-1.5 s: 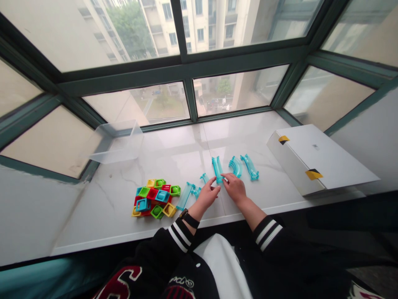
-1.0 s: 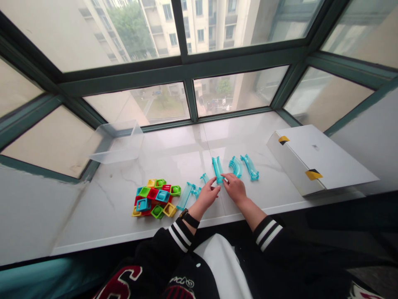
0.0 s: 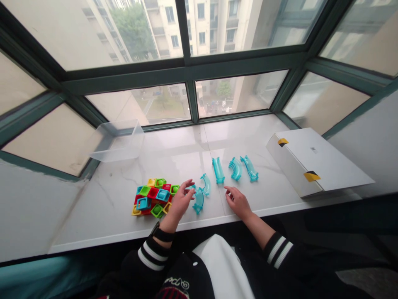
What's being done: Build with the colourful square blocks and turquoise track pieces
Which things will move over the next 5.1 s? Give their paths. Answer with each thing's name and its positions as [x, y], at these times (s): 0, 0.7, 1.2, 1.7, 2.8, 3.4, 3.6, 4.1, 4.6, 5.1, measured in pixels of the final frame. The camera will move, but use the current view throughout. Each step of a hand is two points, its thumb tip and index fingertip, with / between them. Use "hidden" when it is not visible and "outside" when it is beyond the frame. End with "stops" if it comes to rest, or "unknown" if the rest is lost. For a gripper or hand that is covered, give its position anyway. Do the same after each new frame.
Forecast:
curved turquoise track piece: [206, 184] [206, 184] [206, 184] [206, 184] [206, 184] [206, 184] [206, 184] [204, 196] [205, 197] [198, 209]
left hand: [195, 189]/[193, 180] [194, 214]/[194, 203] [201, 213]/[198, 201] [198, 211]/[197, 205] [195, 214]/[196, 207] [192, 207]/[196, 202] [194, 207]/[192, 200] [192, 207]/[189, 199] [192, 208]/[190, 196] [190, 200]/[189, 191]
right hand: [228, 194]/[223, 188] [218, 204]/[213, 197] [218, 204]/[213, 197] [218, 204]/[213, 195] [215, 208]/[209, 199] [215, 209]/[208, 200] [216, 207]/[210, 201] [216, 205]/[211, 204] [218, 204]/[213, 204] [213, 209]/[207, 210]

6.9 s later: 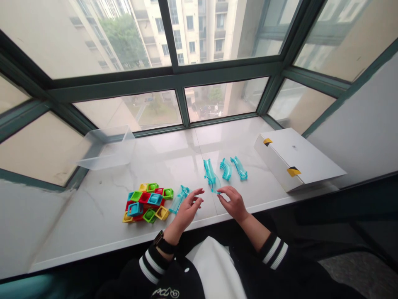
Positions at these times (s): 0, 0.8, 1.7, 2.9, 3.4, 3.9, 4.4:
curved turquoise track piece: [211, 180] [228, 165] stops
left hand: [202, 198]/[203, 190] [229, 181]/[226, 172] [230, 181]/[226, 172] [230, 182]/[226, 172] [213, 180]/[213, 173] [177, 198]/[176, 192] [177, 213]/[176, 205]
right hand: [220, 194]/[217, 192] [233, 175]/[230, 172] [231, 174]/[228, 172] [231, 175]/[228, 173] [233, 179]/[233, 172] [227, 194]/[226, 197] [212, 205]/[209, 205]

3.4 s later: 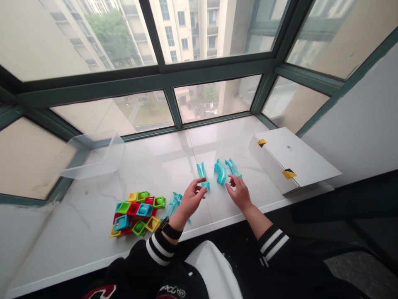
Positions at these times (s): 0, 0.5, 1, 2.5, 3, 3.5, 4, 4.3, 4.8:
curved turquoise track piece: [177, 202] [177, 202] [177, 202] [176, 209] [182, 207] stops
left hand: [206, 187]/[206, 179] [168, 209]/[168, 201] [168, 224]/[168, 215] [177, 217]/[172, 206] [183, 216]/[177, 208] [185, 216]/[178, 208] [185, 217]/[179, 208] stops
right hand: [228, 183]/[227, 177] [221, 200]/[220, 203] [206, 212]/[204, 212] [207, 211]/[204, 212] [206, 212]/[201, 208] [205, 215]/[198, 210] [205, 219]/[196, 212] stops

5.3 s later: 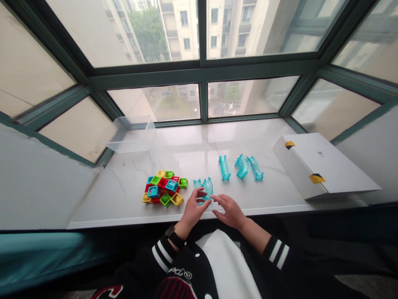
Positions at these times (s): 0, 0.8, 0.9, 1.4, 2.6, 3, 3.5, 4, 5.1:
curved turquoise track piece: [209, 189] [225, 179] [228, 176] [244, 163] [242, 163] [243, 163] [243, 163] [242, 163] [245, 166]
left hand: [210, 200]/[204, 190] [224, 199]/[226, 186] [227, 197]/[230, 184] [242, 181]/[244, 169] [245, 178]/[242, 166] [244, 178]/[242, 165] [245, 178]/[241, 164] [245, 178]/[241, 164] [196, 199]/[196, 192]
right hand: [215, 209]/[212, 196] [232, 194]/[229, 188] [235, 192]/[232, 186] [249, 175]/[246, 171] [247, 171]/[245, 169] [247, 171]/[245, 169] [247, 171]/[244, 169] [247, 171]/[244, 169] [236, 195]/[234, 196]

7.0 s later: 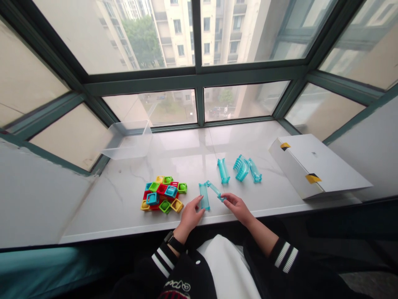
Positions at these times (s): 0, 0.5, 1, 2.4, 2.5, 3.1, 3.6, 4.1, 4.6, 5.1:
curved turquoise track piece: [215, 190] [219, 193] [216, 196] [246, 165] [246, 164] [244, 163] [243, 164] [242, 164] [243, 164] [245, 166]
straight turquoise track piece: [204, 197] [210, 191] stops
left hand: [203, 210]/[203, 196] [205, 198]/[201, 190] [211, 198]/[207, 189] [245, 180]/[245, 171] [245, 179]/[245, 170] [244, 176]/[245, 167] [244, 177]/[244, 168] [244, 177]/[244, 169] [243, 177]/[244, 169] [234, 176]/[235, 168]
right hand: [224, 200]/[221, 198] [228, 201]/[224, 199] [226, 206]/[223, 198] [250, 175]/[249, 171] [250, 173]/[248, 170] [248, 171]/[246, 168] [247, 171]/[245, 167] [248, 171]/[244, 168] [248, 172]/[245, 168] [251, 174]/[252, 165]

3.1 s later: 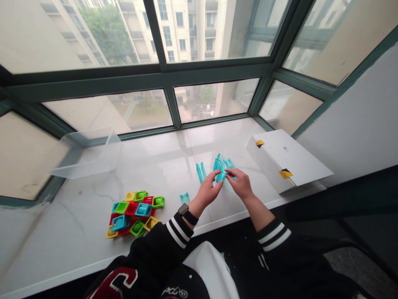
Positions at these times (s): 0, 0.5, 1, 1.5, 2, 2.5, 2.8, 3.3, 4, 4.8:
straight turquoise track piece: [185, 199] [185, 199] [185, 199] [185, 199] [185, 199] [185, 199] [185, 199] [185, 211] [180, 217] [182, 215]
left hand: [223, 181]/[222, 171] [222, 182]/[222, 172] [222, 182]/[223, 173] [222, 183]/[222, 173] [211, 184]/[212, 174] [176, 212]/[176, 204] [186, 220]/[185, 212] [194, 218]/[193, 212] [192, 218]/[194, 213] [196, 226]/[191, 208]
right hand: [226, 174]/[224, 171] [226, 175]/[223, 171] [226, 175]/[223, 171] [226, 175]/[223, 171] [229, 178]/[229, 169] [224, 201]/[221, 198] [202, 217]/[198, 212] [200, 219]/[195, 205] [199, 217]/[196, 217] [197, 220]/[195, 218]

